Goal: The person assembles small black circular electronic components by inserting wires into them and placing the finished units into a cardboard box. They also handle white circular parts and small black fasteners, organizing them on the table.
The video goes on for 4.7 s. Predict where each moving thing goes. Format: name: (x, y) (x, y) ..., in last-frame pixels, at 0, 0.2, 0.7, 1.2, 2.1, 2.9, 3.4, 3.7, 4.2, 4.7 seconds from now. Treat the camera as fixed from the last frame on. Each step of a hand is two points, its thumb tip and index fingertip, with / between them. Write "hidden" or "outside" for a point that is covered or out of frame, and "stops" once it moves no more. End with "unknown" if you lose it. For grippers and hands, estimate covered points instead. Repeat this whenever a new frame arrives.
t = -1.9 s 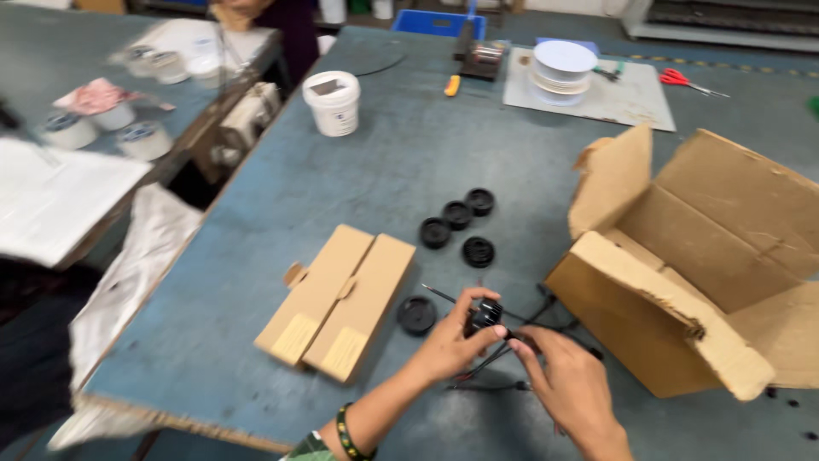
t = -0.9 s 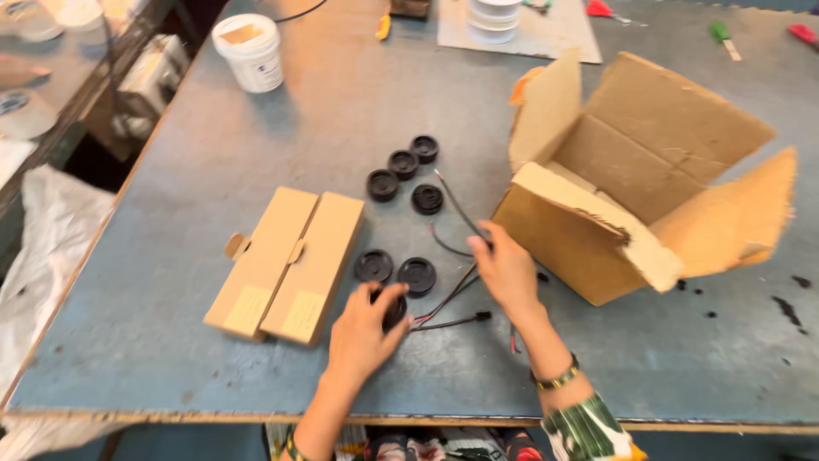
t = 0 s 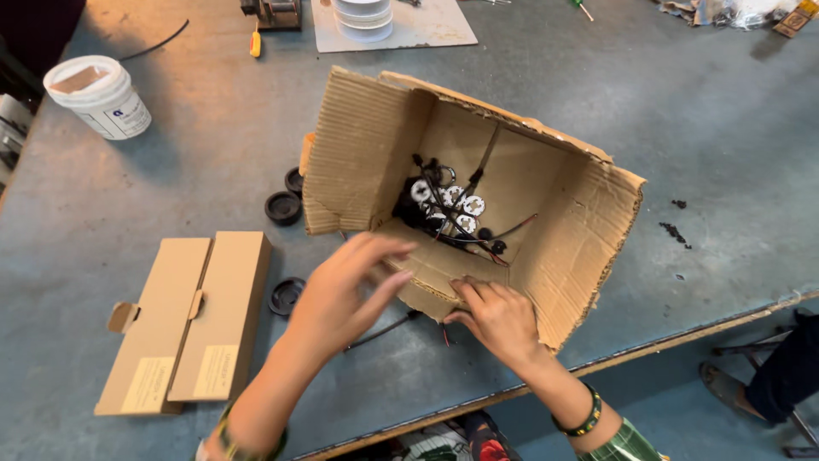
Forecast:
large open cardboard box: (471, 205) (472, 200) (465, 207) (464, 213) (462, 219) (499, 198) (496, 178) (473, 205) (460, 210) (460, 213)
white discs with a black ring: hidden hidden hidden hidden hidden (290, 239) (101, 352) (103, 348) (107, 337) (107, 337)
left hand: (398, 283)/(398, 254) (415, 205)/(423, 190) (455, 197)/(457, 182) (409, 208)/(415, 196) (419, 203)/(429, 194) (291, 245)/(280, 242) (95, 346)/(90, 339) (137, 278)/(128, 250) (451, 209)/(466, 199) (442, 219)/(454, 210)
right hand: (449, 318)/(456, 282) (451, 318)/(460, 281) (451, 320)/(460, 280) (448, 320)/(458, 279) (449, 324)/(457, 282) (462, 311)/(469, 272) (465, 295)/(471, 258) (448, 318)/(456, 280) (449, 327)/(455, 283) (450, 325)/(455, 282)

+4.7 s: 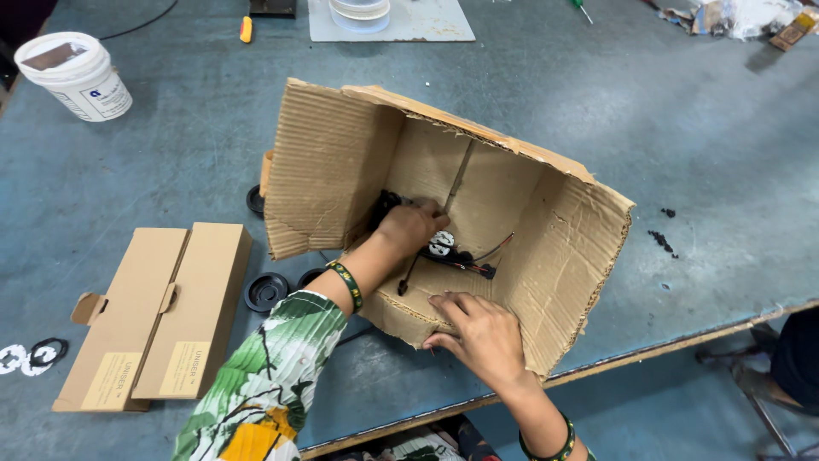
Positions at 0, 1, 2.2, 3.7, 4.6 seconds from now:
large open cardboard box: (445, 224) (456, 222) (474, 198) (446, 230) (442, 232)
white round disc: (442, 242) (451, 218) (61, 372) (38, 394) (38, 394)
left hand: (427, 228)/(441, 219) (446, 212)/(451, 209) (69, 379)/(67, 343) (404, 195)/(411, 179) (417, 219)/(419, 209)
right hand: (427, 346)/(435, 300) (431, 341)/(440, 294) (443, 325)/(450, 282) (422, 348)/(431, 301) (422, 348)/(431, 302)

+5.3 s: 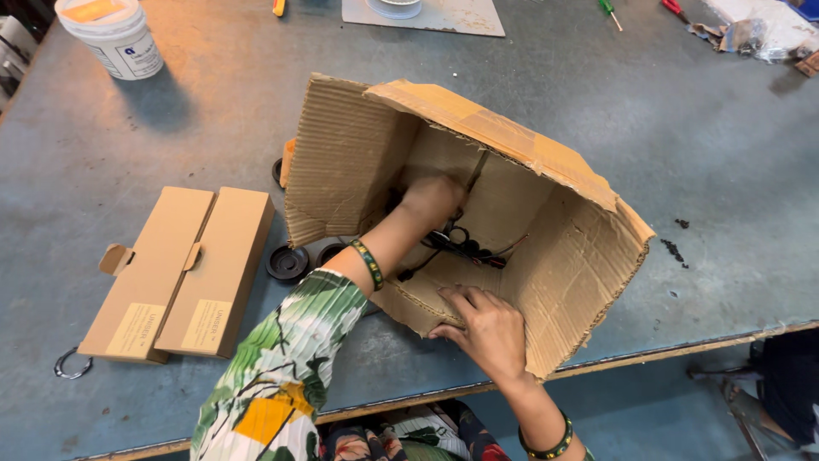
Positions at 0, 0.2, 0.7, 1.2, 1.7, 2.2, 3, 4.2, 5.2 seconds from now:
large open cardboard box: (463, 224) (464, 219) (464, 220) (466, 219) (469, 194) (471, 192) (458, 207) (448, 216) (469, 206)
bunch of black rings: hidden hidden hidden (475, 199) (160, 219) (67, 294) (67, 294) hidden hidden
left hand: (450, 203)/(451, 199) (449, 209)/(460, 206) (461, 218)/(477, 211) (475, 204)/(478, 182) (168, 214)/(177, 200) (59, 266)/(58, 244) (442, 234)/(447, 227) (404, 217)/(402, 211) (87, 250)/(62, 244)
right hand: (432, 336)/(445, 291) (433, 334)/(447, 290) (433, 335)/(445, 291) (432, 334)/(445, 290) (450, 307)/(460, 267) (447, 308)/(459, 267) (429, 327)/(440, 285) (423, 332)/(436, 290) (423, 331)/(439, 288)

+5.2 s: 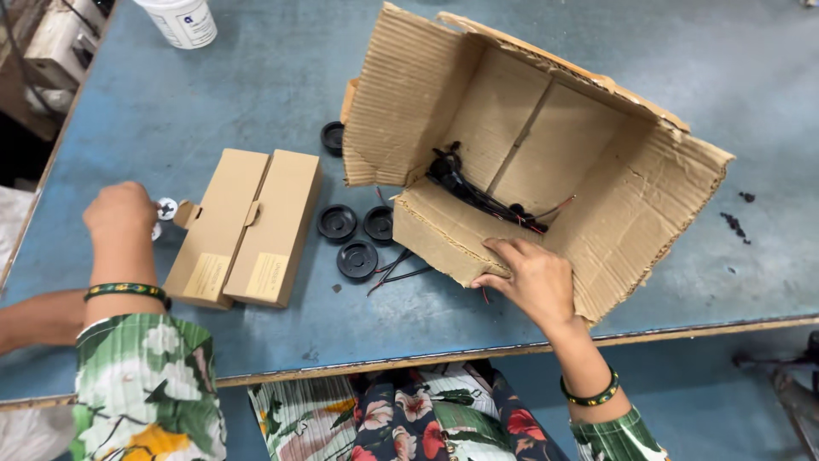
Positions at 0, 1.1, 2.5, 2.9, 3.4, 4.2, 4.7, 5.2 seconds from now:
large open cardboard box: (525, 160) (490, 181) (508, 180) (491, 175) (493, 172) (513, 171) (506, 171) (489, 172)
thin black rings: hidden (460, 157) (177, 201) (169, 212) stops
handful of small black caps: hidden hidden hidden hidden hidden (479, 129) (472, 141) (470, 153)
short black cable with connector: hidden hidden hidden hidden (496, 214) (508, 155) (451, 202) hidden
left hand: (161, 202)/(140, 196) (443, 152)/(450, 147) (189, 158)/(189, 150) (456, 189)/(473, 160) (468, 214)/(472, 198) (484, 156)/(491, 136) (463, 155)/(481, 149) (453, 190)/(438, 179)

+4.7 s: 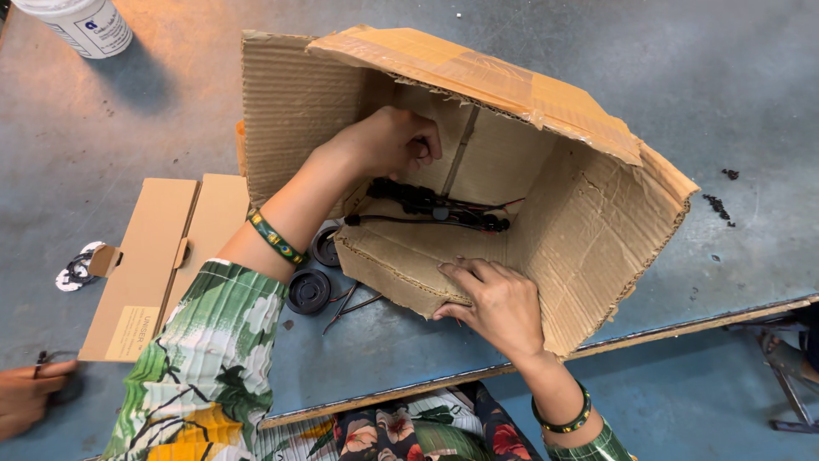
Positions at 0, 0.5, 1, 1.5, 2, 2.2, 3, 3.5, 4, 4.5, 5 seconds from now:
large open cardboard box: (461, 182) (441, 184) (429, 180) (442, 186) (451, 183) (451, 187) (500, 135) (515, 123) (520, 121) stops
handful of small black caps: (420, 149) (423, 164) (426, 179) (428, 194) hidden hidden hidden (137, 227) (244, 208) (289, 200) (277, 199)
left hand: (411, 166)/(431, 157) (415, 197)/(398, 184) (427, 204)/(421, 191) (411, 166)/(431, 177) (401, 186)/(399, 182) (403, 194)/(398, 187) (490, 178)/(486, 170) (294, 168)/(300, 169) (326, 203)/(322, 191) (292, 178)/(295, 173) (280, 176)/(287, 171)
right hand: (439, 316)/(447, 267) (434, 319)/(443, 271) (428, 323)/(437, 272) (432, 320)/(441, 272) (435, 316)/(444, 268) (436, 317)/(443, 270) (472, 271)/(482, 235) (490, 241)/(510, 202) (481, 248)/(505, 208) stops

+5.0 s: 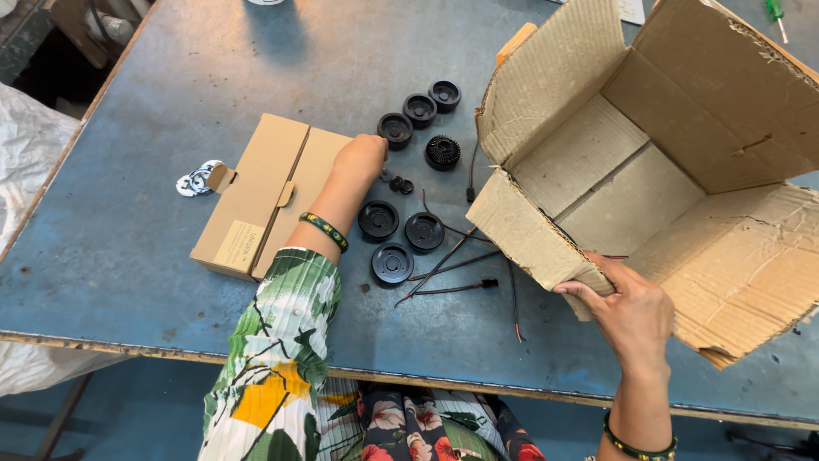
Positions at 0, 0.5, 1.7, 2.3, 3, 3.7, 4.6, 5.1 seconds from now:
large open cardboard box: (640, 183) (636, 185) (634, 186) (634, 183) (602, 202) (604, 216) (623, 199) (554, 212)
left hand: (375, 159)/(381, 156) (381, 145)/(393, 137) (377, 141)/(382, 138) (374, 161)/(374, 167) (561, 226)/(563, 208) (569, 234)/(569, 234) (606, 187)/(586, 195) (570, 257)/(569, 251)
right hand: (560, 286)/(593, 253) (559, 287)/(592, 255) (560, 284)/(591, 254) (558, 286)/(589, 255) (520, 316)/(549, 283) (539, 320)/(560, 291) (534, 302)/(564, 274) (506, 322)/(529, 298)

